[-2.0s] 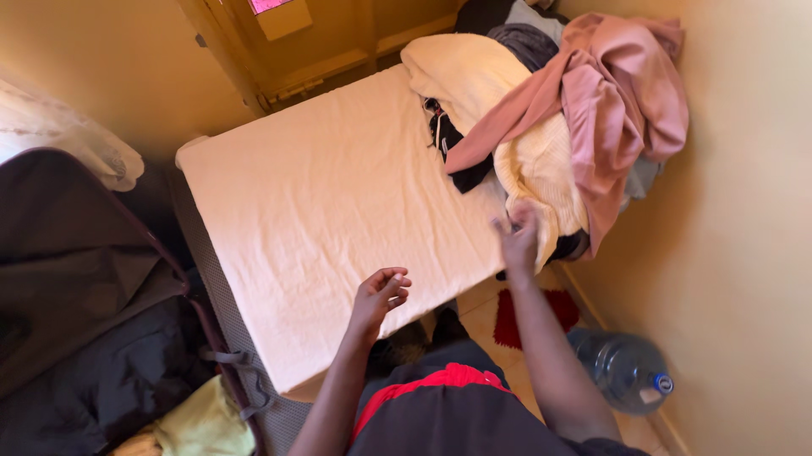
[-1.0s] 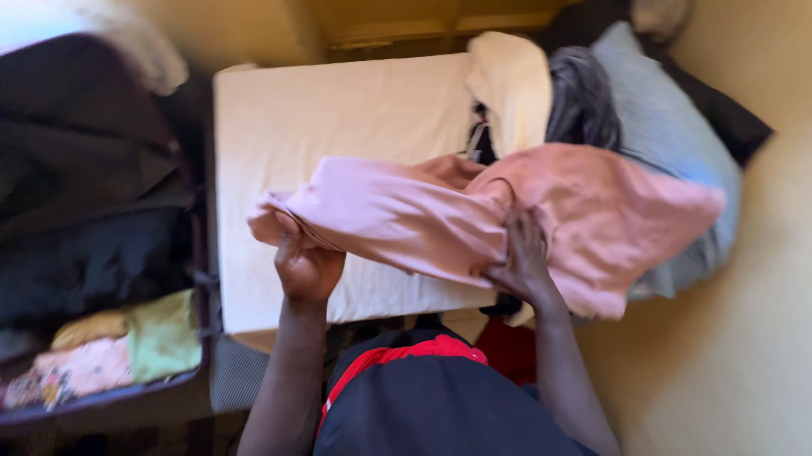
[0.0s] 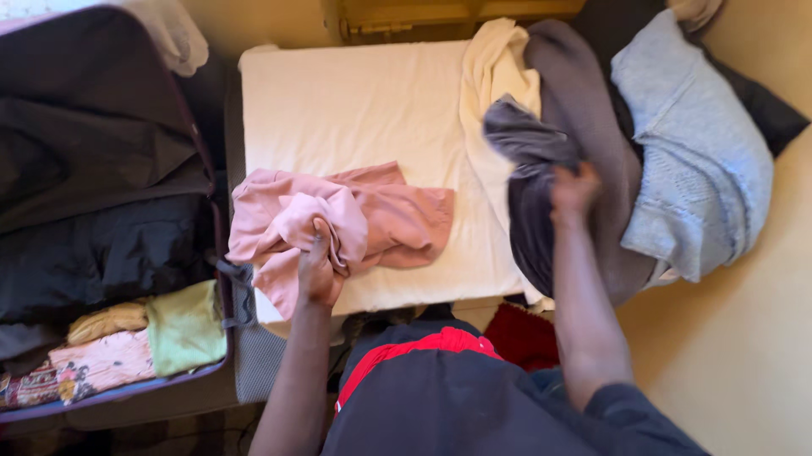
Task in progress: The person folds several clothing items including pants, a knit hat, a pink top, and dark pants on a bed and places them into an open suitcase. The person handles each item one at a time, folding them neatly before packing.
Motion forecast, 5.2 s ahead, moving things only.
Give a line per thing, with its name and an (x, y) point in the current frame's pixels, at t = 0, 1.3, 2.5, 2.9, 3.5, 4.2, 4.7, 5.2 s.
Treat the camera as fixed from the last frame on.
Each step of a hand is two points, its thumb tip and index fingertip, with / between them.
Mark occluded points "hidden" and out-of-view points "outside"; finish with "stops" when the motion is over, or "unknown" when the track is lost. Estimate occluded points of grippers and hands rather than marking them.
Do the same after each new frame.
pink long-sleeved top: (336, 228) (282, 199) (325, 178) (346, 174) (321, 206) (259, 114) (327, 174) (301, 192)
dark navy velvet garment: (533, 177) (557, 188) stops
left hand: (317, 222)/(326, 223) (268, 231)/(244, 203) (315, 244)/(338, 242) (298, 229)/(344, 226) (204, 260)/(237, 217) outside/(6, 124) (265, 264)/(268, 256) (311, 272)/(326, 253)
right hand: (561, 165)/(573, 157) (370, 246)/(369, 208) (352, 241)/(355, 214) (389, 202)/(392, 186) (435, 227)/(447, 203) (578, 2)/outside (468, 163)/(479, 151) (338, 237)/(335, 227)

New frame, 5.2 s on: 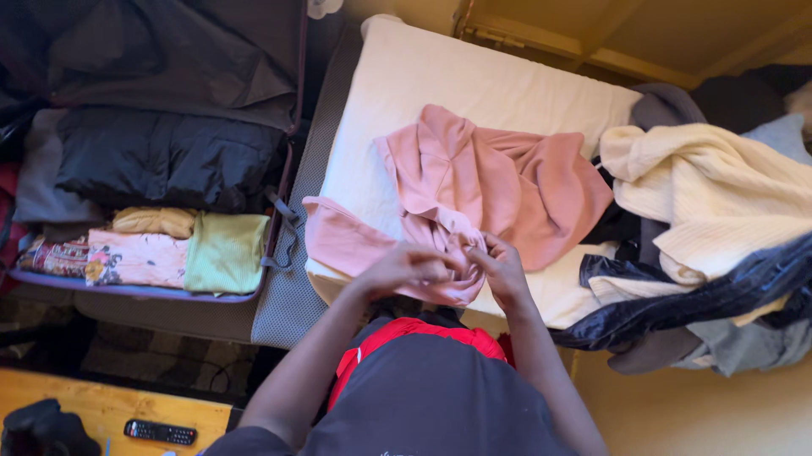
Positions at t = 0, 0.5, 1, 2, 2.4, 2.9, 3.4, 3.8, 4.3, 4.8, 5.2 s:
pink long-sleeved top: (476, 196) (511, 236) (588, 214) (457, 179) (431, 172) (429, 166) (428, 156) (406, 147) (470, 152) (452, 158) (466, 161)
left hand: (438, 270)/(447, 256) (454, 198)/(445, 148) (509, 86)/(493, 14) (333, 130)/(326, 103) (273, 105)/(283, 122) (330, 225)/(299, 229) (280, 184)/(306, 169) (210, 129)/(228, 107) (277, 101)/(301, 108) (245, 85)/(282, 85) (298, 125)/(319, 123)
right hand: (469, 247)/(463, 235) (580, 307)/(553, 288) (683, 332)/(671, 321) (421, 304)/(403, 260) (424, 247)/(422, 221) (540, 217)/(563, 220) (544, 197)/(552, 197) (660, 171)/(655, 175) (676, 171)/(682, 153) (656, 189)/(671, 178) (662, 197)/(678, 171)

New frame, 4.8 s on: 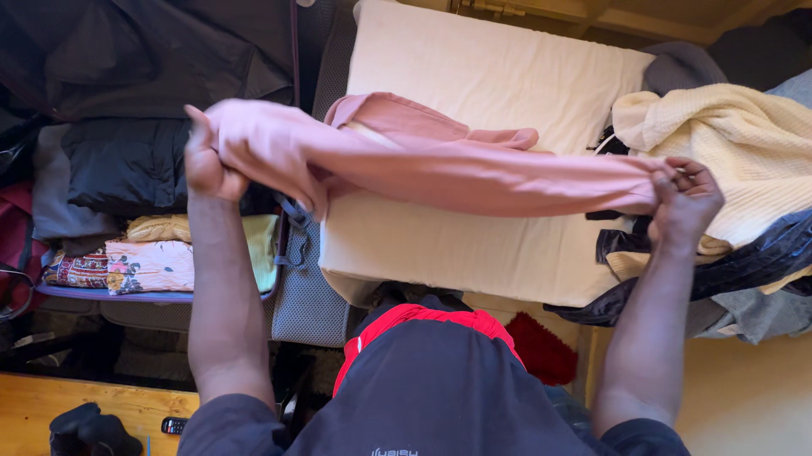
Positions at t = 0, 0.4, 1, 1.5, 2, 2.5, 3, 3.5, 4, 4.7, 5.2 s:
pink long-sleeved top: (431, 165) (446, 166) (437, 165) (480, 2) (442, 136) (466, 169) (442, 164) (421, 164) (400, 153) (389, 178) (398, 181)
left hand: (208, 116)/(246, 109) (272, 146)/(293, 140) (266, 117)/(284, 110) outside (273, 203)/(273, 188) (346, 195)/(336, 181) (500, 243)/(497, 230) (454, 270)/(445, 255) (371, 175)/(368, 166) (378, 209)/(370, 173) (365, 188)/(371, 172)
right hand: (653, 173)/(669, 160) (657, 186)/(674, 156) (643, 169)/(649, 168) outside (633, 228)/(634, 220) (592, 264)/(593, 253) (522, 266)/(514, 256) (517, 134)/(527, 133) (424, 215)/(416, 204) (492, 227)/(506, 230) (510, 272)/(513, 258)

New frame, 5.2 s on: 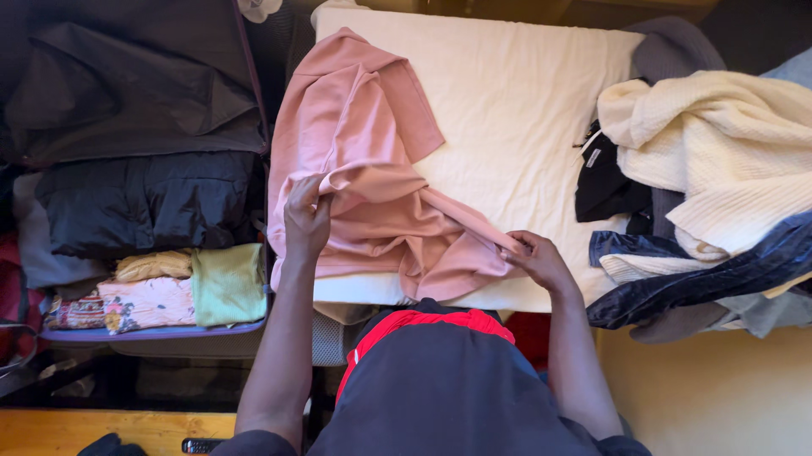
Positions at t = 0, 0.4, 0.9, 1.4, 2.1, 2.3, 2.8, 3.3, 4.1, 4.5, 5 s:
pink long-sleeved top: (368, 177) (384, 176) (409, 171) (410, 175) (445, 172) (453, 180) (470, 180) (446, 180) (445, 184) (443, 173) (440, 183)
left hand: (330, 193)/(333, 175) (459, 190)/(470, 176) (556, 255)/(569, 223) (429, 209)/(426, 199) (598, 151)/(608, 132) (573, 158)/(574, 143) (611, 120)/(609, 89) (439, 234)/(440, 231) (389, 254)/(382, 247) (323, 240)/(320, 253) (290, 272)/(288, 267)
right hand: (501, 255)/(503, 239) (488, 277)/(482, 249) (534, 243)/(542, 219) (540, 248)/(544, 235) (553, 246)/(562, 210) (588, 240)/(599, 216) (589, 238)/(600, 222) (547, 273)/(553, 271) (596, 281)/(603, 272) (592, 265)/(604, 260) (590, 294)/(590, 284)

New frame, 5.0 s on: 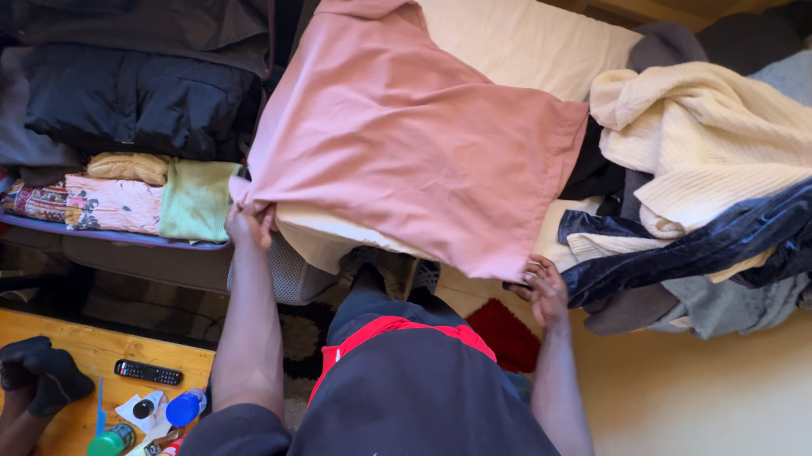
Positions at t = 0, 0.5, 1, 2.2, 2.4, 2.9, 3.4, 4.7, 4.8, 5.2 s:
pink long-sleeved top: (412, 139) (433, 153) (431, 163) (444, 131) (439, 124) (404, 123) (399, 131) (438, 95) (438, 89) (416, 96)
left hand: (250, 199)/(249, 194) (257, 202)/(246, 200) (355, 131)/(353, 122) (349, 4)/outside outside (251, 166)/(256, 176) (264, 197)/(269, 199) (258, 78)/(254, 73) (276, 55)/(268, 45) (281, 130)/(278, 132)
right hand: (531, 273)/(533, 264) (542, 305)/(554, 295) (548, 251)/(553, 253) (584, 111)/(594, 116) (580, 122)/(590, 123) (469, 176)/(500, 154) (448, 219)/(479, 197) (583, 218)/(580, 217) (582, 207)/(578, 207) (504, 200)/(535, 185)

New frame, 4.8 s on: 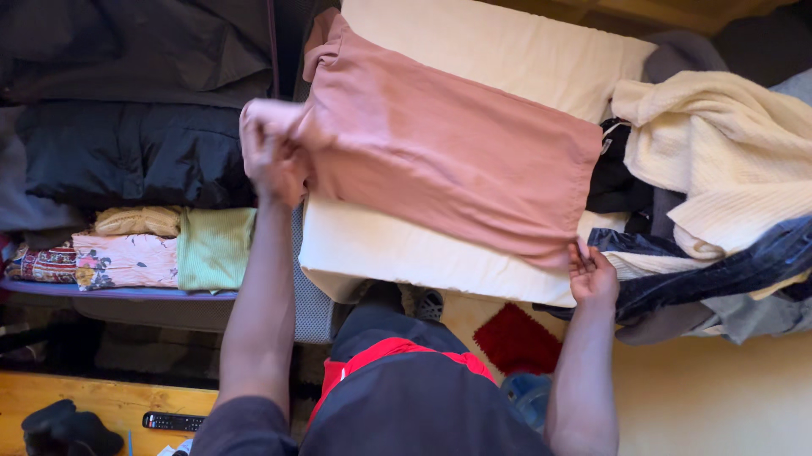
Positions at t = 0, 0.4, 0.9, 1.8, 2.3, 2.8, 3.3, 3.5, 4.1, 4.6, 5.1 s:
pink long-sleeved top: (444, 146) (419, 147) (406, 151) (386, 153) (391, 163) (366, 170) (346, 167) (355, 162) (372, 160) (391, 154) (377, 154)
left hand: (276, 131)/(265, 118) (281, 190)/(277, 189) (267, 173)/(266, 176) (240, 193)/(226, 184) (260, 240)/(242, 227) (264, 244)/(247, 230) (263, 242)/(247, 228) (255, 243)/(245, 242) (271, 201)/(297, 187) (300, 189)/(323, 195) (269, 189)/(309, 201)
right hand: (592, 247)/(587, 244) (516, 247)/(546, 232) (480, 251)/(480, 228) (497, 235)/(495, 227) (502, 231)/(505, 220) (244, 187)/(249, 157) (274, 133)/(262, 127) (275, 150)/(268, 128) (382, 190)/(371, 182) (370, 209)/(382, 204) (429, 209)/(425, 178)

